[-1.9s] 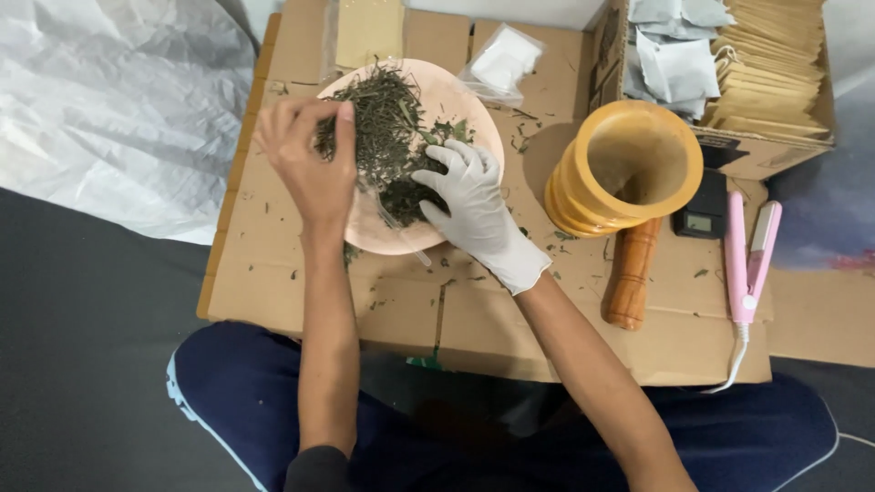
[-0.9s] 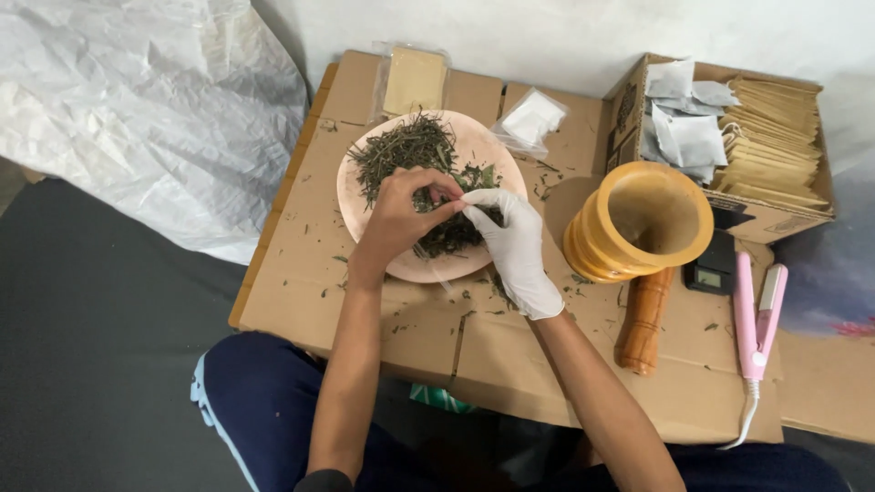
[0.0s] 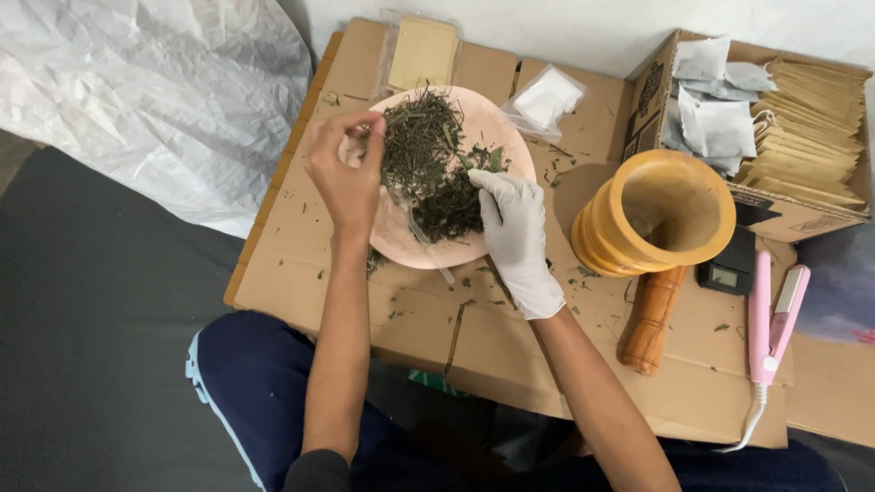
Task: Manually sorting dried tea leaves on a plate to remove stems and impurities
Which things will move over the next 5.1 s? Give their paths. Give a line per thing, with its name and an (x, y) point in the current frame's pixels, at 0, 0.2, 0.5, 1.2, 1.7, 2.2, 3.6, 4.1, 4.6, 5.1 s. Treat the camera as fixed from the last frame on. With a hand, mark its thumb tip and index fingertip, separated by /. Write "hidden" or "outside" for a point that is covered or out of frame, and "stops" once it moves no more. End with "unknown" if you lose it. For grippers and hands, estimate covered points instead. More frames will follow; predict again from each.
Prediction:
thin dried tea stem: hidden hidden hidden hidden (473, 178) (475, 182) (404, 105) (390, 86) (390, 102) hidden
left hand: (381, 123)/(380, 118) (380, 126)/(382, 121) (385, 126)/(385, 124) (438, 146)/(437, 148) (471, 182)/(474, 174) (476, 188)/(477, 179) (400, 102)/(402, 106) (394, 84)/(390, 87) (387, 105)/(390, 102) (454, 128)/(452, 143)
right hand: (487, 186)/(473, 167) (492, 191)/(473, 165) (469, 205)/(455, 180) (459, 189)/(451, 180) (475, 186)/(476, 173) (464, 186)/(471, 174) (475, 193)/(470, 187) (474, 197)/(462, 185) (489, 195)/(472, 173) (513, 211)/(498, 146)

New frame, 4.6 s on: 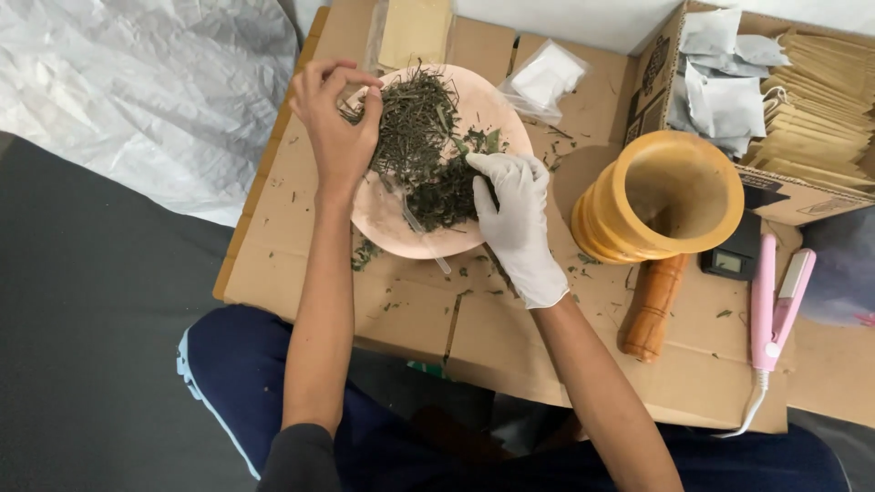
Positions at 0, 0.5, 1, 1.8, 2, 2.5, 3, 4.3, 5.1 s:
thin dried tea stem: hidden hidden hidden (476, 165) (474, 163) (467, 146) (477, 162) (385, 92) hidden
left hand: (375, 88)/(377, 85) (446, 113)/(445, 128) (448, 117)/(446, 133) (475, 171)/(476, 161) (473, 159)/(473, 157) (464, 144)/(460, 146) (476, 165)/(477, 158) (381, 94)/(385, 90) (449, 157)/(449, 155)
right hand: (484, 182)/(466, 159) (509, 198)/(493, 131) (437, 196)/(431, 171) (463, 171)/(468, 166) (468, 172)/(471, 165) (480, 168)/(472, 157) (477, 166)/(477, 166) (521, 190)/(496, 143) (490, 180)/(483, 162)

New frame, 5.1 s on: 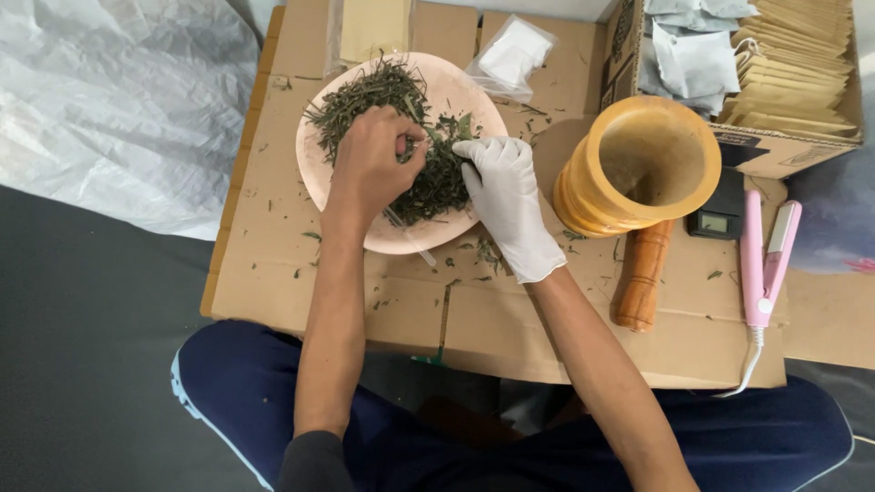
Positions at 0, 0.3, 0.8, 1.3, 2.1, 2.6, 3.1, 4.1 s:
thin dried tea stem: hidden hidden (428, 143) (449, 138) (451, 148) (436, 131) (453, 147) (348, 82)
left hand: (423, 145)/(423, 143) (424, 146)/(424, 132) (420, 152)/(428, 142) (440, 143)/(450, 135) (445, 152)/(449, 139) (435, 138)/(433, 128) (444, 148)/(449, 137) (349, 87)/(346, 72)
right hand: (469, 164)/(460, 147) (467, 164)/(461, 147) (466, 166)/(456, 147) (442, 166)/(439, 144) (450, 156)/(452, 151) (471, 150)/(464, 150) (458, 154)/(455, 151) (490, 163)/(458, 114)

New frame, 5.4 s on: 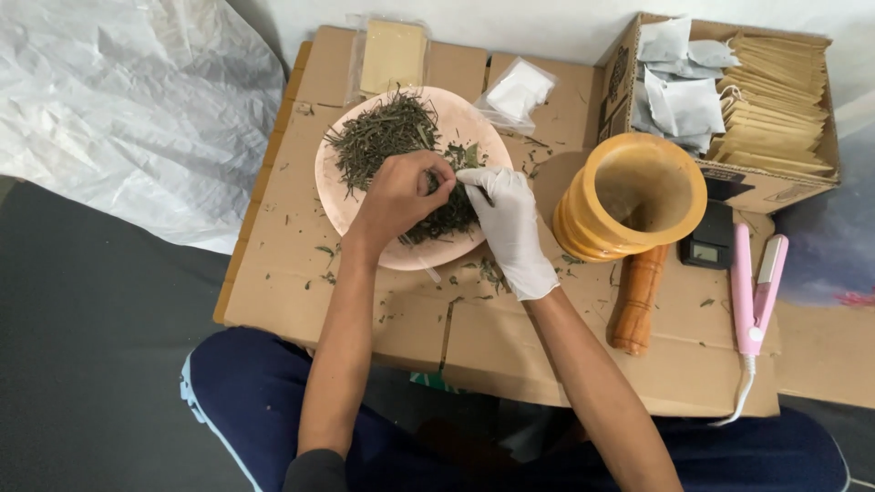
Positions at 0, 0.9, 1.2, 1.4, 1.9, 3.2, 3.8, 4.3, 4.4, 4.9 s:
thin dried tea stem: (455, 178) (460, 175) (460, 170) (461, 169) (455, 170) (462, 172) (408, 136) (370, 126) (370, 120) hidden
left hand: (453, 182)/(456, 180) (452, 180)/(455, 175) (449, 175)/(454, 172) (451, 173)/(454, 170) (452, 173)/(453, 170) (464, 181)/(461, 169) (410, 135)/(406, 137) (369, 123)/(366, 128) (369, 116)/(368, 124) (465, 176)/(464, 175)
right hand: (467, 185)/(458, 175) (461, 180)/(458, 172) (471, 170)/(468, 159) (473, 169)/(472, 156) (467, 175)/(464, 164) (461, 178)/(458, 168) (466, 179)/(461, 167) (458, 195)/(459, 180) (457, 192)/(458, 181) (460, 187)/(469, 184)

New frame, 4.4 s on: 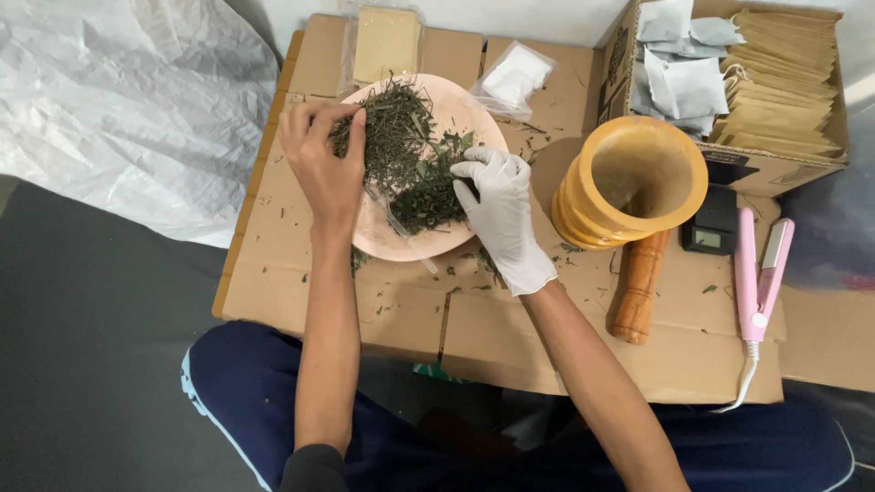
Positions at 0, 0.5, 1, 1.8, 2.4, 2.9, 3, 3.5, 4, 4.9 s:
thin dried tea stem: hidden (459, 165) (458, 164) (381, 114) (360, 115) hidden hidden hidden hidden hidden
left hand: (360, 106)/(359, 114) (459, 165)/(458, 165) (456, 163)/(458, 163) (380, 114)/(384, 113) (356, 116)/(357, 116) (441, 154)/(433, 152) (450, 169)/(439, 161) (455, 193)/(444, 174) (455, 185)/(446, 171) (454, 179)/(439, 168)
right hand: (454, 182)/(454, 171) (456, 176)/(465, 173) (456, 174)/(464, 170) (460, 178)/(461, 172) (467, 175)/(459, 166) (492, 175)/(462, 137) (495, 178)/(468, 138) (489, 184)/(465, 142) (483, 181)/(460, 142) (456, 182)/(453, 175)

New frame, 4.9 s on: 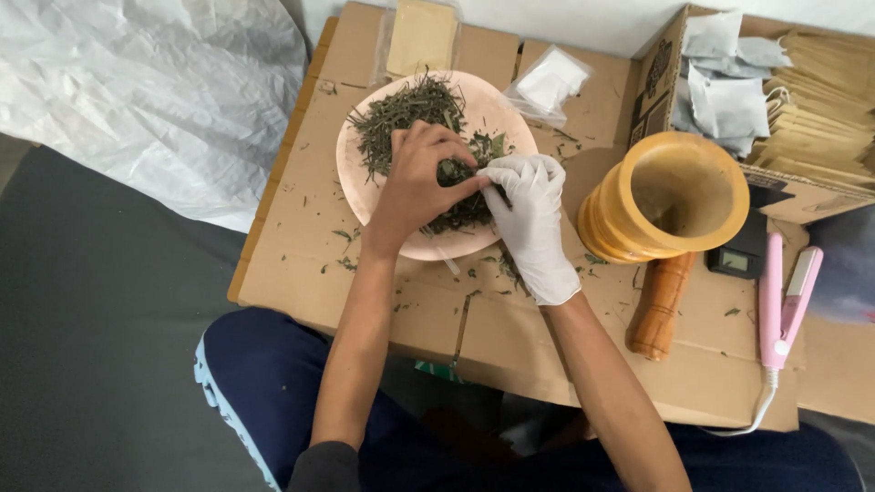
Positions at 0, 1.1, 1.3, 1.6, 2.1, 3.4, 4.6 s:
thin dried tea stem: (483, 175) (475, 164) (475, 163) (478, 169) (401, 109) hidden hidden
left hand: (488, 181)/(474, 169) (474, 164)/(474, 162) (473, 163)/(476, 161) (477, 170)/(480, 168) (396, 110)/(398, 110) (477, 168)/(478, 162) (476, 169)/(478, 167)
right hand: (486, 184)/(483, 177) (490, 176)/(498, 176) (495, 181)/(495, 153) (504, 181)/(499, 139) (481, 184)/(490, 189) (489, 190)/(483, 173) (494, 171)/(491, 157)

